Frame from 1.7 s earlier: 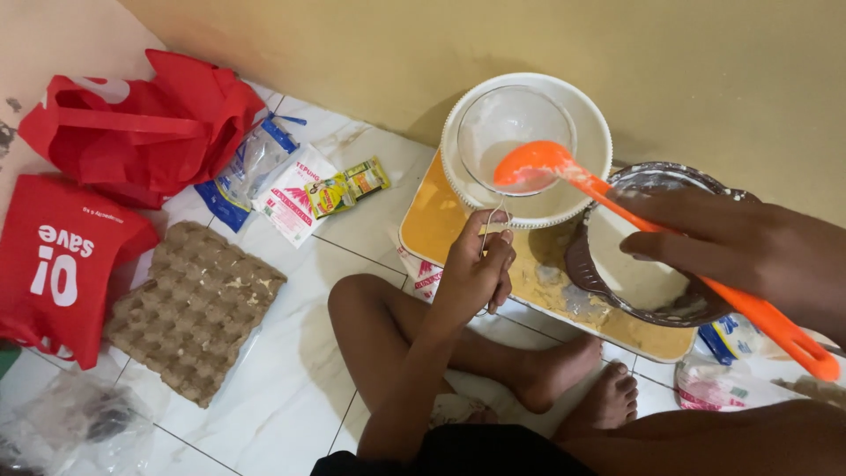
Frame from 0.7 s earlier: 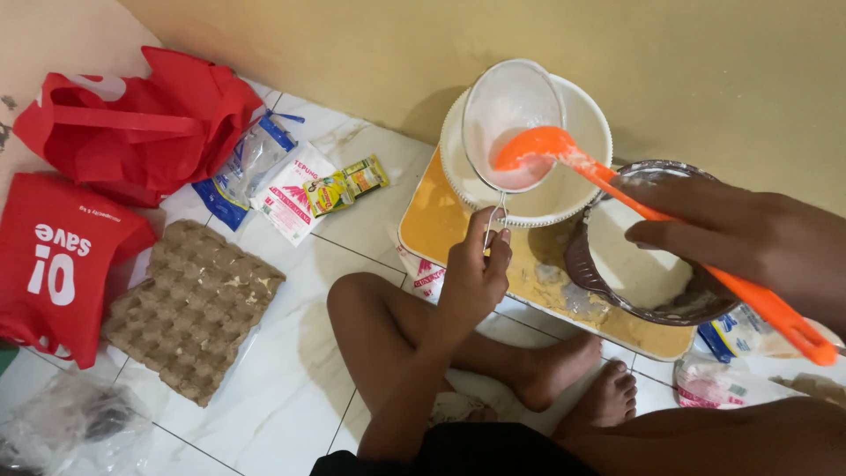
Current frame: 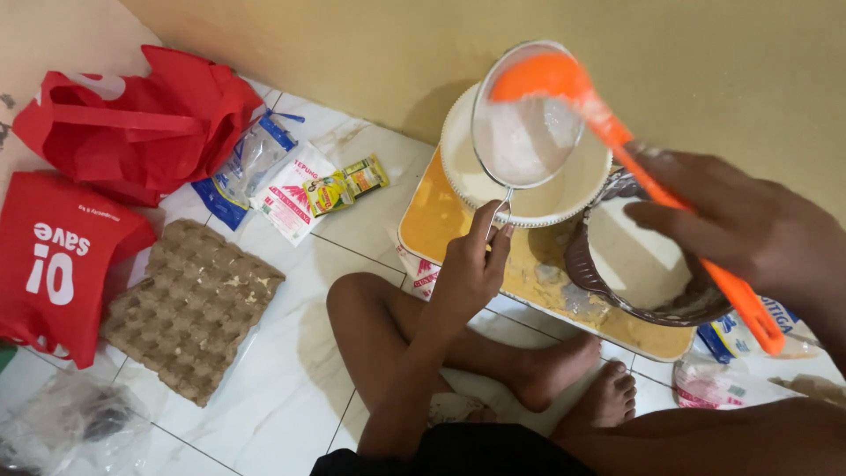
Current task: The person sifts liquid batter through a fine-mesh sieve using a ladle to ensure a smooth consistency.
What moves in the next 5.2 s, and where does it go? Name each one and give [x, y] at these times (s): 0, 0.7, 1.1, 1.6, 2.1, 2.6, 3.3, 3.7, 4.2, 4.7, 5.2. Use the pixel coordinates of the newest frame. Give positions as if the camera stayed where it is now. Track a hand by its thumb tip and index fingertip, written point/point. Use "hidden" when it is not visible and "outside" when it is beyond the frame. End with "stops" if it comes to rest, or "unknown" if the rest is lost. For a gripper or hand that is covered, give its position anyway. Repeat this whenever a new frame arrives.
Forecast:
metal fine-mesh sieve: [527, 119] [524, 108] [526, 115] [520, 121] [519, 112] [512, 115] [516, 105] [522, 101] [515, 99] [511, 98] [509, 95]
orange plastic ladle: [628, 159] [636, 138] [619, 179] [625, 170] [626, 187] [628, 158] [680, 134] [651, 147] [623, 175] [624, 180] [624, 189]
left hand: [506, 234]/[502, 206] [491, 222]/[488, 194] [489, 228]/[488, 202] [486, 227]/[485, 203] [487, 224]/[488, 203] [486, 223]/[486, 203] [477, 215]/[474, 192] stops
right hand: [676, 235]/[645, 207] [675, 235]/[652, 206] [671, 234]/[645, 215] [668, 228]/[635, 207] [676, 234]/[634, 210] [677, 218]/[645, 206] [691, 211]/[685, 165] [691, 230]/[663, 207] [672, 235]/[636, 212] [676, 243]/[634, 217] [669, 250]/[633, 223]

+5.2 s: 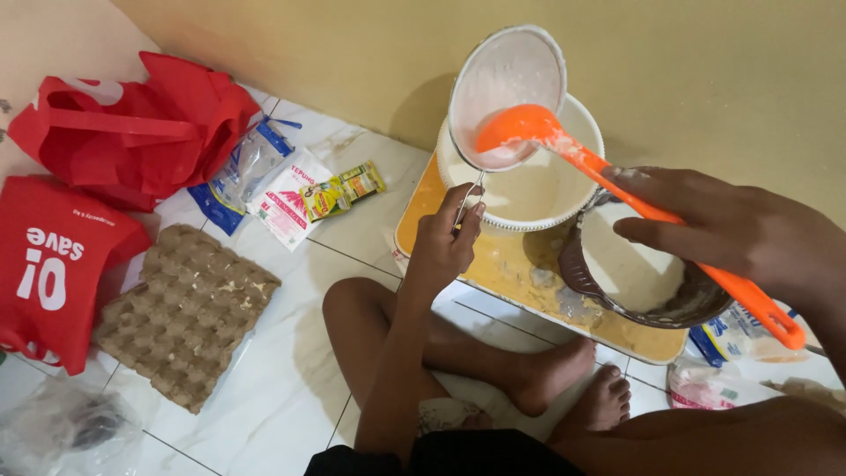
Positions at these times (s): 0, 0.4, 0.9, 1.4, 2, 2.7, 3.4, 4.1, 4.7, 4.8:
metal fine-mesh sieve: [508, 99] [508, 101] [507, 108] [516, 144] [518, 143] [519, 142] [535, 166] [533, 159] [520, 142] [522, 142]
orange plastic ladle: [621, 192] [624, 190] [666, 162] [759, 230] [716, 234] [765, 203] [710, 101] [704, 65] [602, 179] [595, 178]
left hand: [479, 212]/[480, 194] [480, 214]/[480, 196] [482, 216]/[483, 200] [493, 232]/[499, 220] [495, 232]/[500, 217] [496, 233]/[501, 217] [512, 248]/[515, 234] [509, 243]/[513, 230] [503, 230]/[507, 215] [505, 231]/[509, 216]
right hand: [667, 252]/[630, 226] [673, 254]/[632, 226] [705, 232]/[680, 189] [809, 216]/[801, 227] [717, 230]/[724, 231] [838, 162]/[820, 195] [800, 72]/[770, 92] [822, 76]/[798, 74] [611, 228]/[585, 183] [609, 226]/[581, 184]

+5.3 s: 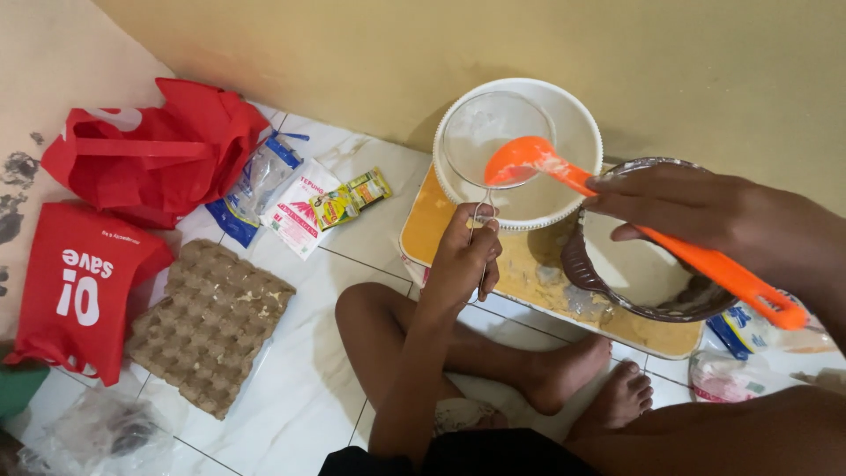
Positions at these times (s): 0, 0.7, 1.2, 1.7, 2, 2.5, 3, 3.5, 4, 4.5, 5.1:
metal fine-mesh sieve: [498, 140] [505, 144] [527, 152] [501, 137] [515, 146] [503, 134] [521, 146] [494, 134] [517, 145] [484, 126] [475, 126]
orange plastic ladle: [621, 214] [591, 192] [595, 175] [628, 190] [607, 186] [599, 201] [592, 193] [611, 205] [584, 198] [591, 203] [578, 215]
left hand: [493, 228]/[496, 215] [497, 234]/[498, 220] [512, 247]/[512, 235] [499, 235]/[497, 222] [513, 246]/[509, 230] [506, 232]/[502, 221] [514, 246]/[513, 234] [503, 234]/[500, 222] [514, 248]/[512, 234] [495, 232]/[492, 218] [486, 226]/[484, 217]
right hand: [638, 244]/[593, 203] [624, 231]/[573, 189] [625, 218]/[575, 179] [648, 222]/[599, 185] [637, 225]/[589, 192] [635, 243]/[576, 201] [619, 232]/[573, 194] [631, 243]/[588, 202] [598, 230]/[575, 203] [620, 238]/[581, 207] [607, 250]/[578, 221]

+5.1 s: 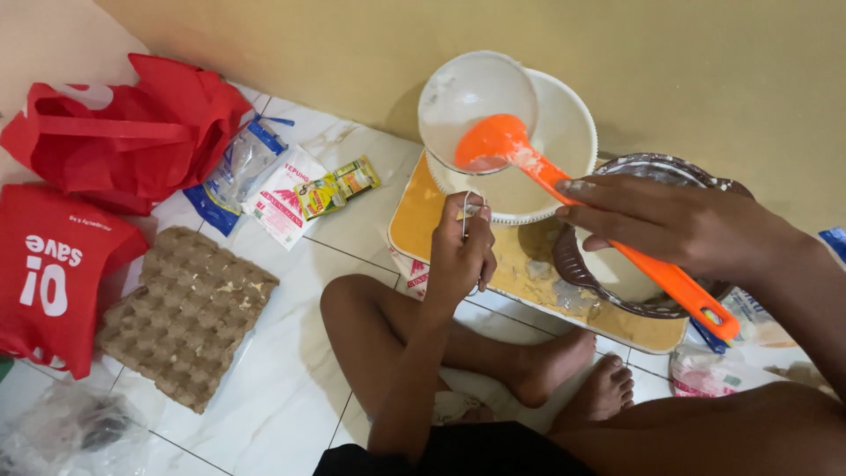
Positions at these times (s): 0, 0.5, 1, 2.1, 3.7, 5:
metal fine-mesh sieve: [477, 114] [505, 132] [496, 116] [490, 127] [509, 137] [504, 139]
orange plastic ladle: [582, 209] [591, 189] [608, 180] [587, 215] [741, 137] [747, 199]
left hand: [485, 218]/[483, 209] [501, 232]/[499, 221] [503, 229]/[499, 215] [501, 234]/[495, 220] stops
right hand: [609, 245]/[582, 215] [610, 230]/[579, 195] [635, 217]/[600, 190] [601, 245]/[576, 209] [788, 163]/[783, 168] [836, 175]/[798, 184]

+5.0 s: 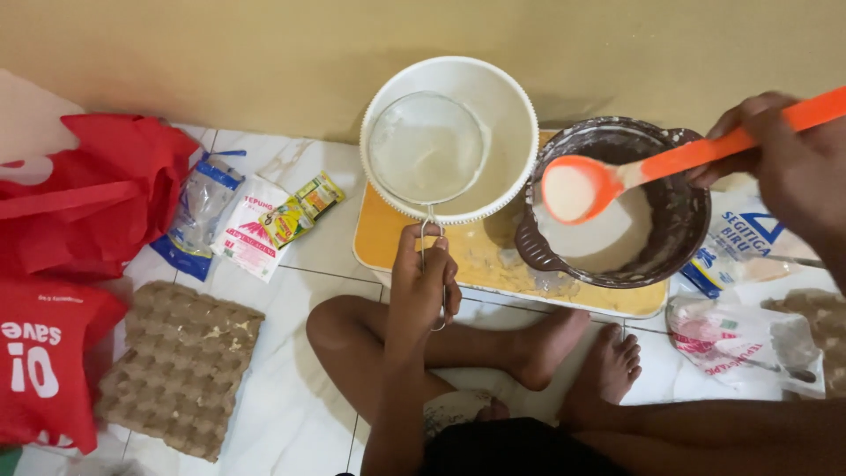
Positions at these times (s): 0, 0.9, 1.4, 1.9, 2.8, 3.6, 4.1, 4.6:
metal fine-mesh sieve: [426, 148] [450, 161] [448, 160] [439, 151] [442, 150] [451, 152] [444, 147] [439, 153]
orange plastic ladle: [681, 157] [581, 43] [566, 24] [562, 146] [529, 174] [562, 155] [538, 158] [548, 185]
left hand: [442, 243]/[440, 233] [456, 249]/[460, 239] [455, 246]/[458, 238] [449, 245]/[451, 232] [451, 248]/[452, 236] [457, 253]/[459, 242] [452, 252]/[453, 238] [448, 253]/[450, 239]
right hand: [759, 118]/[726, 134] [695, 11]/[665, 9] [703, 23]/[657, 15] [602, 189]/[545, 175] [567, 219]/[515, 204] [599, 203]/[555, 189] [577, 202]/[533, 189] [621, 218]/[546, 212]

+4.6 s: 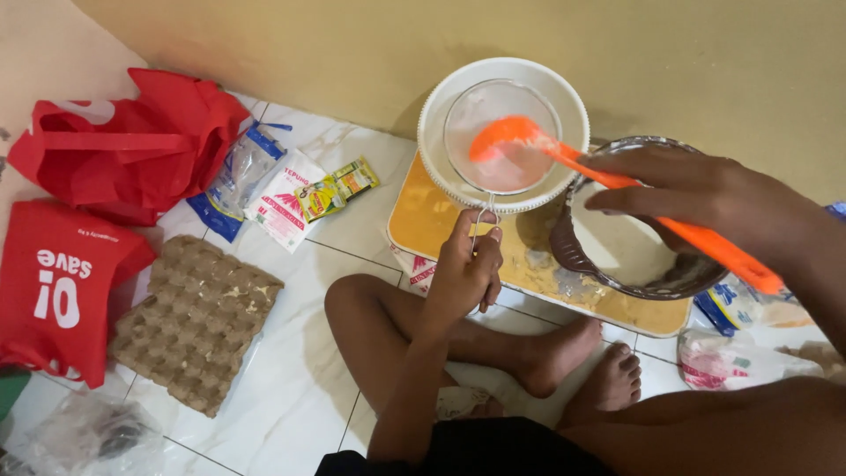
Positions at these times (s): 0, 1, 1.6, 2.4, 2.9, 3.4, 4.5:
metal fine-mesh sieve: [502, 138] [505, 137] [491, 125] [492, 100] [469, 101] [518, 114] [507, 123]
orange plastic ladle: [611, 181] [591, 169] [647, 127] [658, 117] stops
left hand: [495, 237]/[497, 224] [501, 240]/[500, 229] [491, 222]/[482, 214] [481, 207]/[475, 201] [462, 199]/[456, 193] [481, 221]/[482, 206] [484, 223]/[483, 209]
right hand: [678, 224]/[606, 207] [649, 215]/[588, 192] [671, 188]/[636, 164] [692, 99]/[682, 110] [745, 75]/[733, 97] [693, 94]/[682, 113] [691, 95]/[683, 108]

